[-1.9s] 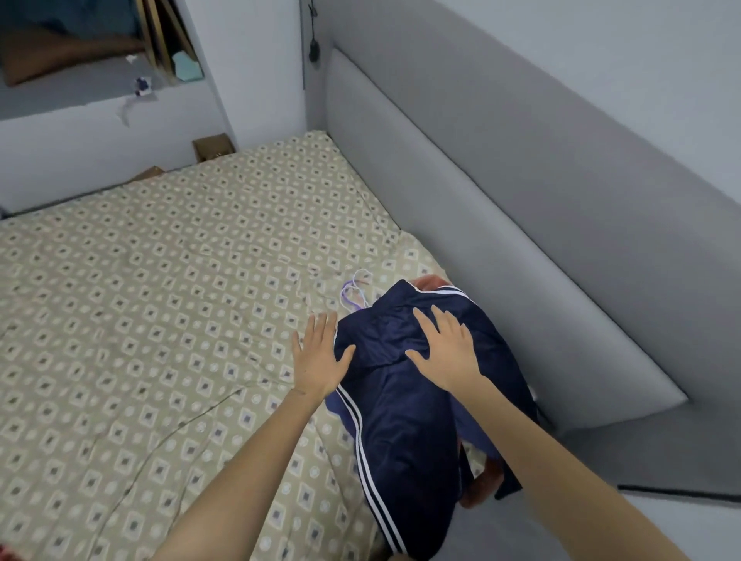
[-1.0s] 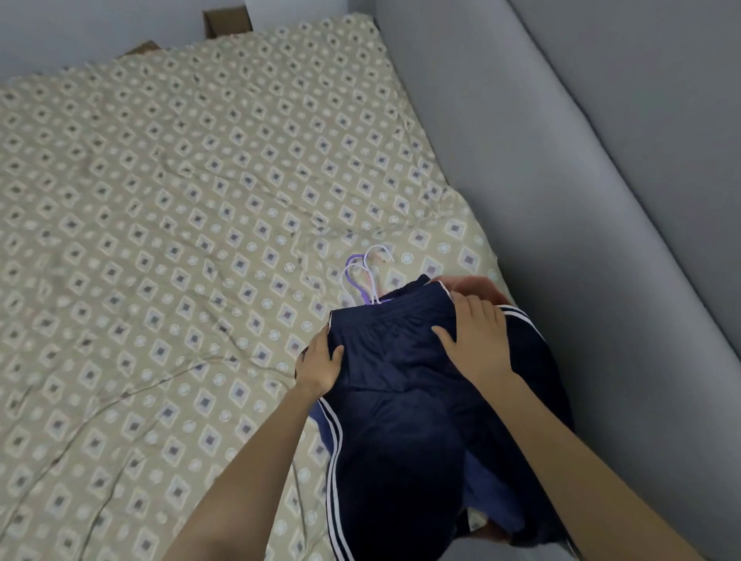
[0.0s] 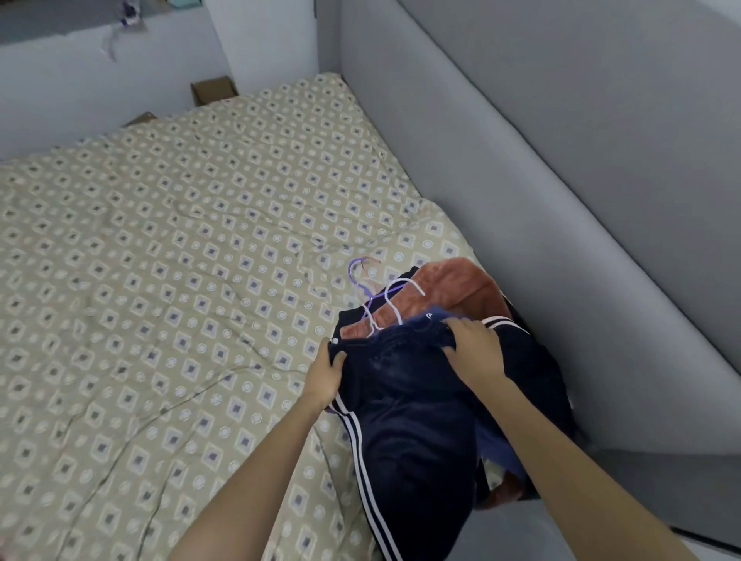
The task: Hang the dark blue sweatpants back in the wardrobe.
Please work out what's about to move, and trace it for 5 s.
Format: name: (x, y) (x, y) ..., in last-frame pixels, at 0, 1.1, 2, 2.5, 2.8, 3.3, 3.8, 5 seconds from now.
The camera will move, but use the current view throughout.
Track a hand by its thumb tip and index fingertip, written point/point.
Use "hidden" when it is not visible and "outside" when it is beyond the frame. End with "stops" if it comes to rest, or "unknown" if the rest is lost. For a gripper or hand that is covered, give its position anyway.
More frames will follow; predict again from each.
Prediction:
dark blue white-striped sweatpants on hanger: (423, 411) (413, 496) outside outside outside hidden hidden hidden
left hand: (342, 351)/(342, 350) (303, 441)/(325, 419) unknown
right hand: (449, 345)/(448, 334) (501, 527)/(527, 558) unknown

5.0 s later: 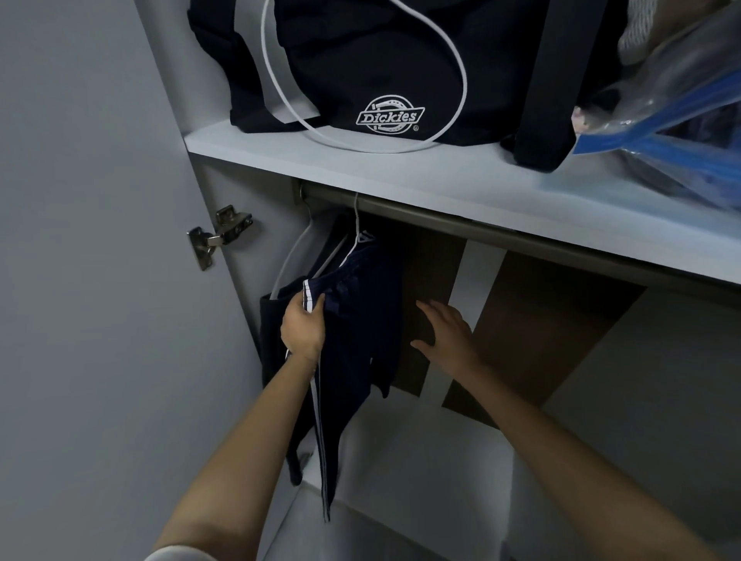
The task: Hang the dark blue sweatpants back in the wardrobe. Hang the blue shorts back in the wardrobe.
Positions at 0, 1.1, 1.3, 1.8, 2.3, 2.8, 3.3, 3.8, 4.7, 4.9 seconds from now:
left hand: (320, 293)/(320, 298) (288, 372)/(264, 343) (261, 424)/(242, 390) outside unknown
right hand: (413, 339)/(420, 300) (339, 378)/(345, 337) (297, 406)/(302, 365) outside/(155, 558) outside unknown

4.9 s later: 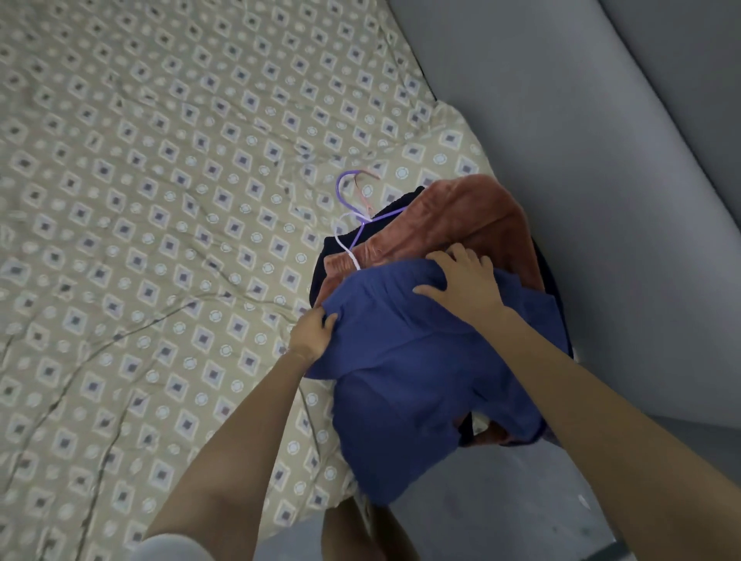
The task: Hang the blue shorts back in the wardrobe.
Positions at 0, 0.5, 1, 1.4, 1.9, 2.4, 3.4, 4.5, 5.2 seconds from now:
blue shorts on hanger: (411, 359) (419, 360) (423, 410) (424, 462) (510, 552) outside outside outside outside
left hand: (333, 315)/(325, 328) (285, 299)/(266, 323) (291, 342)/(288, 345) (328, 485)/(326, 489) outside unknown
right hand: (418, 283)/(433, 257) (456, 247)/(471, 268) (578, 372)/(586, 390) outside outside unknown

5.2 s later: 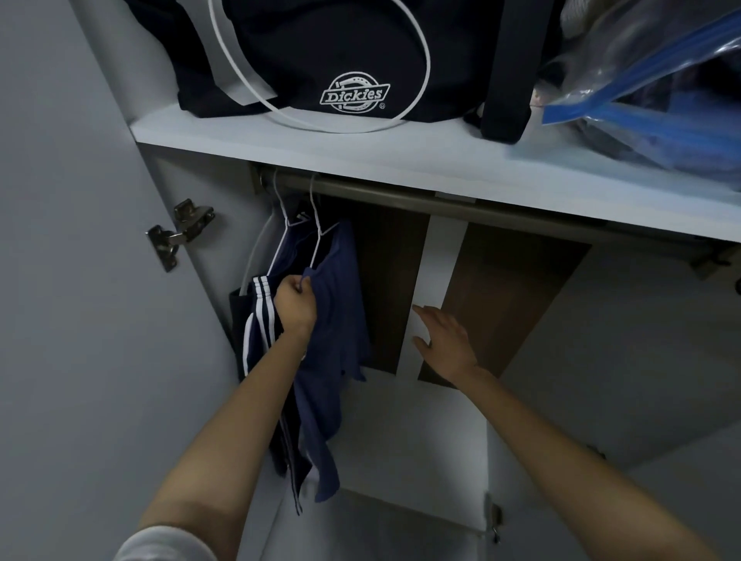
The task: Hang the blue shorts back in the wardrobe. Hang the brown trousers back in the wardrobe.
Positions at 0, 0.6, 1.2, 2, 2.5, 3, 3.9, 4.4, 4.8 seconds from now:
blue shorts on hanger: (330, 335) (318, 336) (324, 289) stops
left hand: (303, 281)/(308, 292) (309, 288)/(308, 284) (258, 425)/(237, 398) outside unknown
right hand: (413, 337)/(416, 305) (387, 328)/(386, 295) (293, 406)/(281, 371) outside unknown

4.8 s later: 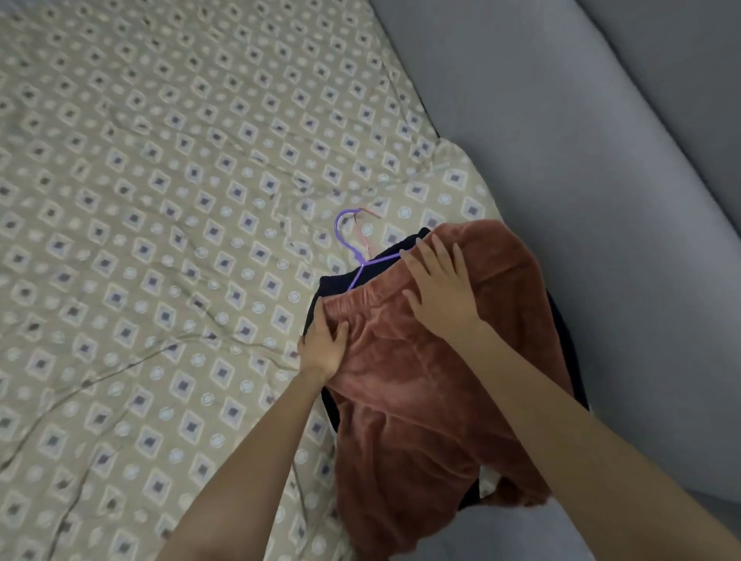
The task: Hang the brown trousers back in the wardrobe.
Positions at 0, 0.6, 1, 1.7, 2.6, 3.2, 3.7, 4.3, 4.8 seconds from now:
brown trousers on purple hanger: (428, 376) (419, 397) (429, 452) outside hidden hidden hidden hidden hidden
left hand: (345, 322)/(319, 297) (341, 340)/(326, 330) (359, 406)/(337, 388) outside unknown
right hand: (409, 289)/(406, 250) (420, 293)/(439, 281) (495, 356)/(532, 366) unknown

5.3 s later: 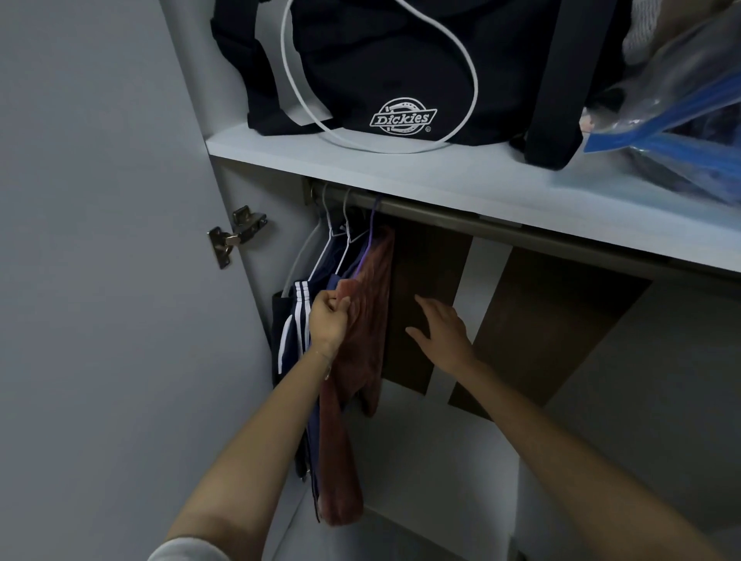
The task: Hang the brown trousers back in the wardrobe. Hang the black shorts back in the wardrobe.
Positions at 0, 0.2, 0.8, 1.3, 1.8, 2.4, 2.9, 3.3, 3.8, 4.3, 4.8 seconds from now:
left hand: (344, 300)/(343, 303) (340, 294)/(340, 299) (298, 355)/(284, 339) outside unknown
right hand: (407, 326)/(419, 294) (402, 327)/(412, 295) (342, 361)/(343, 330) (188, 545)/(173, 507) outside unknown

